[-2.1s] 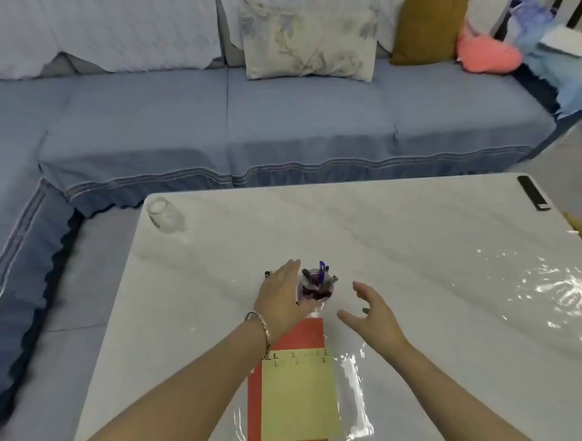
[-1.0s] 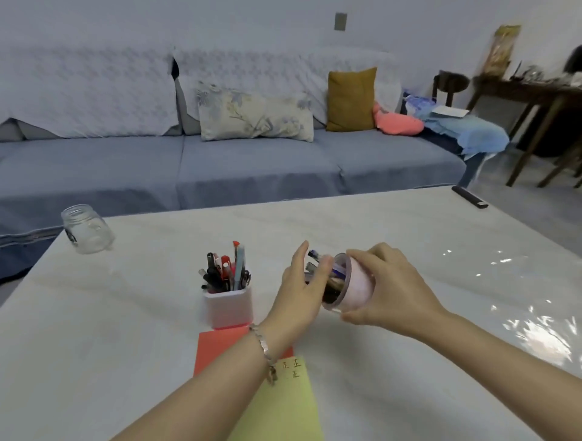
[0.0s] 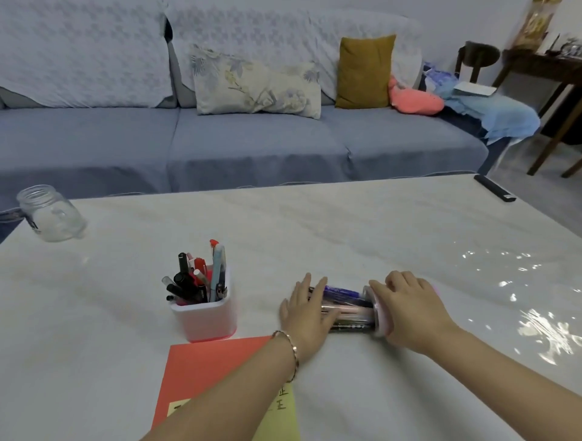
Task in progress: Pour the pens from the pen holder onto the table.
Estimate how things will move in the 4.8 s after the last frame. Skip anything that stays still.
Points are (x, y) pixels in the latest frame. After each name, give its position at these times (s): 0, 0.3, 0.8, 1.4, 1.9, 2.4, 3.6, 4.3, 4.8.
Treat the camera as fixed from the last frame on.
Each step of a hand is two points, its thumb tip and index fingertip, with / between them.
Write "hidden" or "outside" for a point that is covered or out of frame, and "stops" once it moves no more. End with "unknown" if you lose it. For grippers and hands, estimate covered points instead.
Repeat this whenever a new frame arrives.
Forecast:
round pink pen holder: (380, 311) (462, 282) (314, 280) (265, 294) stops
square white and red pen holder: (206, 311) (206, 311) (206, 311) (207, 314) (266, 354) (396, 300) (405, 321) (191, 332) (203, 295)
bunch of blue and black pens: (344, 309) (355, 318) (351, 347) (351, 347) (351, 347) (351, 347) (351, 347) hidden hidden
bunch of red, black and pale pens: (197, 276) (197, 276) (197, 276) (210, 273) (245, 286) (342, 301) (345, 318) (360, 321) (360, 321)
thin black marker: hidden (366, 360) (366, 360) (366, 360) (366, 360) (366, 360) (366, 360) (366, 360) (332, 371)
left hand: (341, 305)/(325, 276) (349, 332)/(332, 286) (234, 307)/(202, 243) (224, 311)/(201, 279) (257, 366)/(240, 292) (338, 311)/(321, 281) (370, 367)/(359, 318) (220, 362)/(166, 297) (202, 310)/(181, 265)
right hand: (388, 351)/(380, 307) (440, 321)/(420, 292) (303, 310)/(324, 250) (257, 317)/(295, 257) (235, 398)/(253, 264) (388, 323)/(357, 264) (389, 348)/(408, 264) (266, 402)/(270, 321) (340, 377)/(335, 357)

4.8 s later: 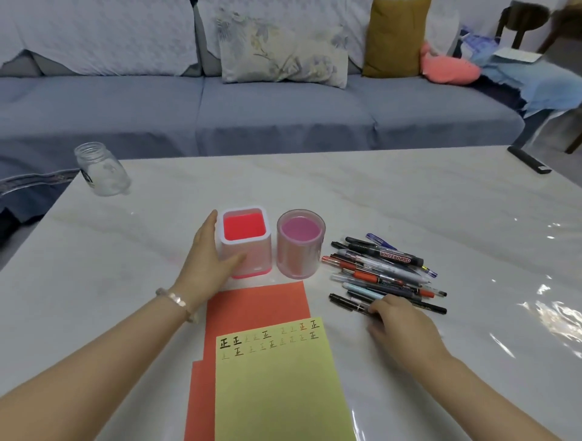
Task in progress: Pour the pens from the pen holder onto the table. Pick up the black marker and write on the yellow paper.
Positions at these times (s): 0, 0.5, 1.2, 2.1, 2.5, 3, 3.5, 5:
thin black marker: (362, 308) (348, 314) (320, 320) (298, 364) (313, 327) (278, 320) stops
yellow paper: (280, 386) (280, 386) (280, 386) (294, 370) (301, 364) stops
left hand: (247, 251)/(228, 211) (320, 314)/(327, 282) (306, 340)/(301, 358) (233, 365)/(233, 332) (250, 384)/(257, 353) stops
right hand: (368, 316)/(363, 301) (344, 315)/(330, 314) (285, 296)/(312, 333) (273, 405)/(277, 337) (305, 304)/(291, 293) (259, 308)/(268, 334) (257, 314)/(266, 337) (259, 319)/(268, 338)

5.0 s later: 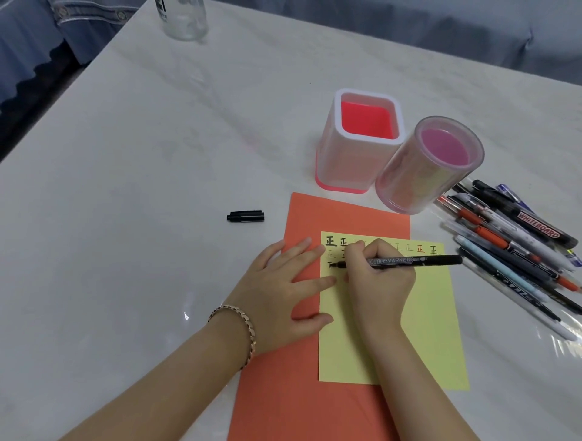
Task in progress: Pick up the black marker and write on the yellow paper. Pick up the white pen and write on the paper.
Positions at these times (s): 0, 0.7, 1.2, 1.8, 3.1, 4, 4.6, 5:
thin black marker: (397, 262) (397, 262) (443, 274) (493, 301) (567, 327) (289, 210) (280, 225) (280, 225)
black marker cap: (246, 216) (246, 216) (246, 216) (264, 224) (496, 321) (315, 261) (247, 237) (247, 237)
white pen: (520, 300) (520, 300) (520, 300) (520, 300) (520, 300) (459, 256) (420, 228) (400, 247)
left hand: (330, 315)/(335, 282) (329, 314)/(335, 281) (326, 288)/(323, 267) (264, 222)/(270, 231) (495, 314)/(459, 317) (278, 219)/(284, 206) (400, 262)/(413, 286) (464, 295)/(439, 311)
right hand: (354, 247)/(363, 272) (357, 252)/(365, 274) (393, 239)/(402, 271) (444, 261)/(433, 292) (537, 285)/(497, 317) (498, 279)/(493, 278) (479, 257)/(546, 218) (416, 268)/(414, 235)

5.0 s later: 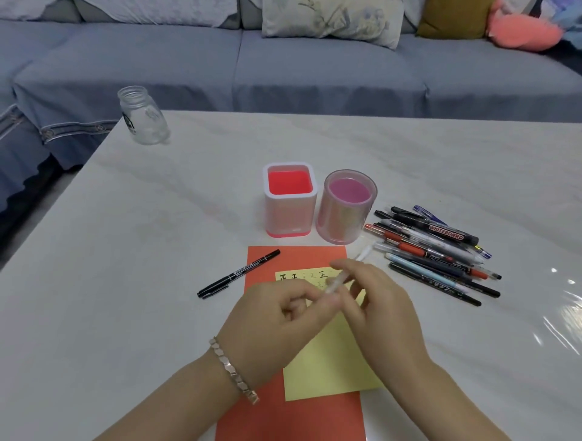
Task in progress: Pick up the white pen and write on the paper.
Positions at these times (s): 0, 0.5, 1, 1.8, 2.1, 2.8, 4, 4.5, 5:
white pen: (348, 272) (390, 276) (399, 280) (371, 275) (369, 284) (367, 283) (386, 304) (383, 306) (362, 297)
white pen cap: hidden hidden (267, 297) (222, 295) (222, 295) (222, 295) (222, 295) (241, 300) (226, 303)
left hand: (336, 291)/(335, 308) (338, 296)/(334, 311) (266, 288)/(270, 294) (298, 322)/(288, 285) (298, 322)/(289, 283) (298, 322)/(288, 281) (299, 324)/(289, 282) (237, 301)/(245, 286) (219, 288)/(230, 295)
right hand: (331, 283)/(325, 260) (347, 255)/(333, 296) (361, 256)/(345, 278) (317, 259)/(330, 288) (314, 276)/(325, 293) (311, 276)/(322, 292) (331, 298)/(330, 306) (326, 294)/(330, 300) (332, 271)/(300, 292)

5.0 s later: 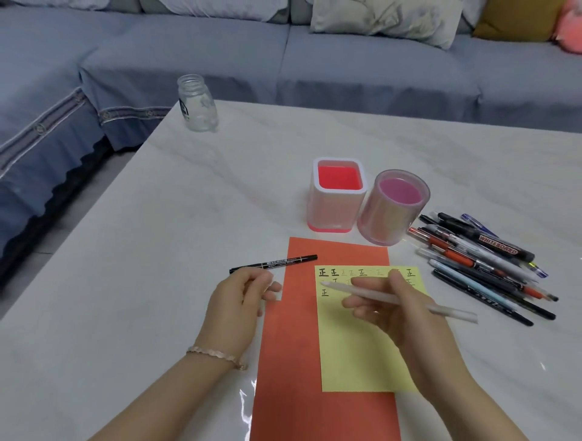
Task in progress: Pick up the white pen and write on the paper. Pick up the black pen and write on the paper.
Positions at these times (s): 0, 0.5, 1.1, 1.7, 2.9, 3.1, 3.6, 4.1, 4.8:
white pen: (400, 301) (412, 288) (342, 281) outside hidden hidden hidden hidden hidden
white pen cap: (270, 288) (298, 275) (257, 286) outside hidden hidden hidden hidden hidden
black pen with white lettering: (483, 298) (483, 298) (483, 298) (483, 298) (483, 298) (483, 298) (462, 292) (421, 310) (430, 289)
left hand: (265, 273)/(275, 281) (287, 279)/(314, 263) (267, 286)/(272, 286) outside (231, 297)/(239, 296) (296, 293)/(301, 294) (329, 293)/(334, 293) (405, 312)/(395, 309) (404, 308)/(407, 327)
right hand: (384, 269)/(349, 286) (425, 269)/(368, 273) (351, 242)/(301, 277) outside (282, 305)/(287, 317) (393, 295)/(390, 305) (466, 294)/(467, 288) (450, 314)/(440, 306) (383, 257)/(402, 299)

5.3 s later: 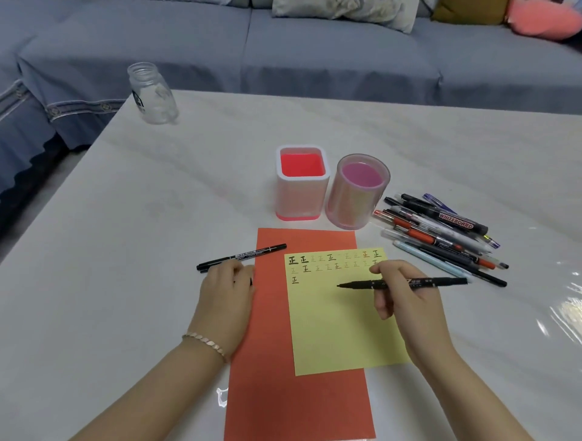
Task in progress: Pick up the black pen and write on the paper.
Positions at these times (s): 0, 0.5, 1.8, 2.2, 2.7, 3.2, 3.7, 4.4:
black pen with white lettering: (404, 284) (374, 260) (349, 266) (349, 267) (348, 266) (346, 267) (379, 273) (379, 299)
black pen cap: (250, 282) (227, 284) (227, 284) (227, 284) (227, 284) (227, 284) (227, 284) (272, 283)
left hand: (248, 291)/(245, 276) (303, 308)/(289, 274) (306, 307)/(292, 266) (305, 308)/(292, 266) (305, 307)/(292, 265) (305, 308)/(292, 266) (293, 291)/(289, 264) (279, 287)/(279, 285)
right hand: (381, 264)/(369, 274) (332, 237)/(336, 262) (320, 256)/(330, 278) (320, 259)/(327, 279) (318, 258)/(327, 279) (315, 261)/(324, 279) (344, 254)/(346, 278) (391, 274)/(334, 275)

